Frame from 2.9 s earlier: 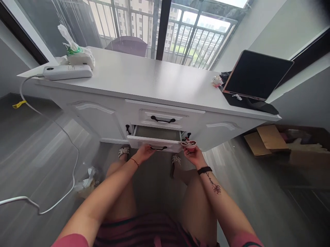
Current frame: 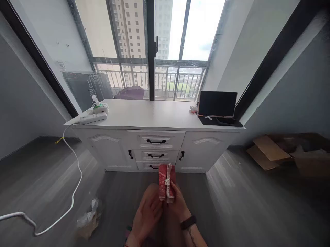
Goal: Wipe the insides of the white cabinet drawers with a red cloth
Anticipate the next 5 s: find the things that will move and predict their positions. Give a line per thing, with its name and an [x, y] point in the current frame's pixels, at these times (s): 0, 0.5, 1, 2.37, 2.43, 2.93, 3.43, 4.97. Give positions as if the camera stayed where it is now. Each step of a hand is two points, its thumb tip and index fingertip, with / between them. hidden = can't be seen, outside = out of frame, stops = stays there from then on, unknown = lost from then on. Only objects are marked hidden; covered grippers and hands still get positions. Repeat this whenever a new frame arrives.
red cloth: [167, 183] [166, 177] [166, 172] hidden hidden [187, 180] [186, 179] [189, 138]
left hand: [147, 198]/[156, 195] [156, 166]/[161, 164] [155, 202]/[158, 195] [170, 188]/[173, 184] [170, 190]/[173, 186] [153, 159]/[154, 156] [154, 142]/[153, 142] unknown

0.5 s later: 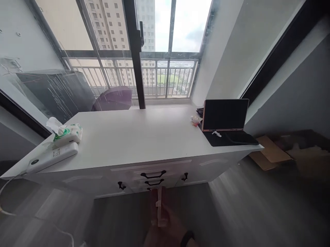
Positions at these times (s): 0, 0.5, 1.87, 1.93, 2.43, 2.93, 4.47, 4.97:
red cloth: [176, 240] [173, 225] hidden hidden [206, 244] [203, 240] [209, 192] [165, 206]
left hand: [158, 212]/[165, 203] outside outside/[185, 240] outside/[185, 245] [155, 213]/[156, 209] [152, 178]/[150, 181] unknown

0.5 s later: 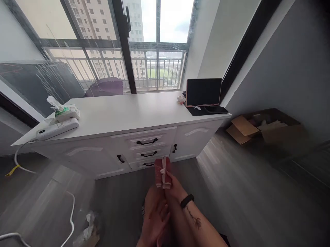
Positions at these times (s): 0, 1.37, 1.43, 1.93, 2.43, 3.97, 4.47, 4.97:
red cloth: [163, 173] hidden hidden [185, 177] [184, 177] [184, 137] [156, 160] [150, 137]
left hand: [156, 206]/[159, 198] [169, 188]/[172, 183] [170, 191]/[172, 185] [148, 164]/[148, 161] [145, 144]/[144, 144] unknown

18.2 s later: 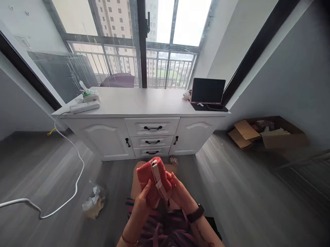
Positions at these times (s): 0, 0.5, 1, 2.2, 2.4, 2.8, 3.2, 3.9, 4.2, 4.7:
red cloth: [154, 180] [154, 200] [136, 191] [146, 192] [147, 185] [157, 171] [156, 144] [170, 189] [185, 181] [185, 177]
right hand: [170, 173]/[159, 173] [168, 195]/[162, 183] [140, 220]/[131, 206] [169, 176]/[166, 178] [159, 180]/[154, 177] [156, 175]/[153, 173] [159, 145]/[155, 147] [172, 184]/[166, 179] [186, 176]/[181, 179] [187, 172]/[181, 175]

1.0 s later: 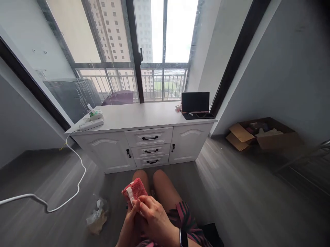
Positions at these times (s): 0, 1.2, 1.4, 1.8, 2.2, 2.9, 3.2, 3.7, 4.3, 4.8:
red cloth: [135, 193] [144, 195] [145, 188] [153, 175] [152, 152] [164, 190] [177, 183] [177, 179] [180, 186] [188, 189]
left hand: [140, 199]/[142, 192] [141, 188]/[144, 184] [143, 183]/[147, 180] [152, 174]/[156, 176] [156, 152]/[154, 149] [156, 185]/[156, 179] [159, 187]/[161, 183] [162, 194]/[165, 194] [160, 210]/[162, 210] [165, 195]/[165, 192]
right hand: [139, 216]/[131, 204] [162, 178]/[161, 181] [153, 182]/[150, 180] [152, 179]/[150, 178] [155, 153]/[152, 155] [166, 185]/[161, 182] [178, 178]/[174, 182] [179, 174]/[175, 178] [180, 181]/[177, 184] [189, 185]/[183, 187]

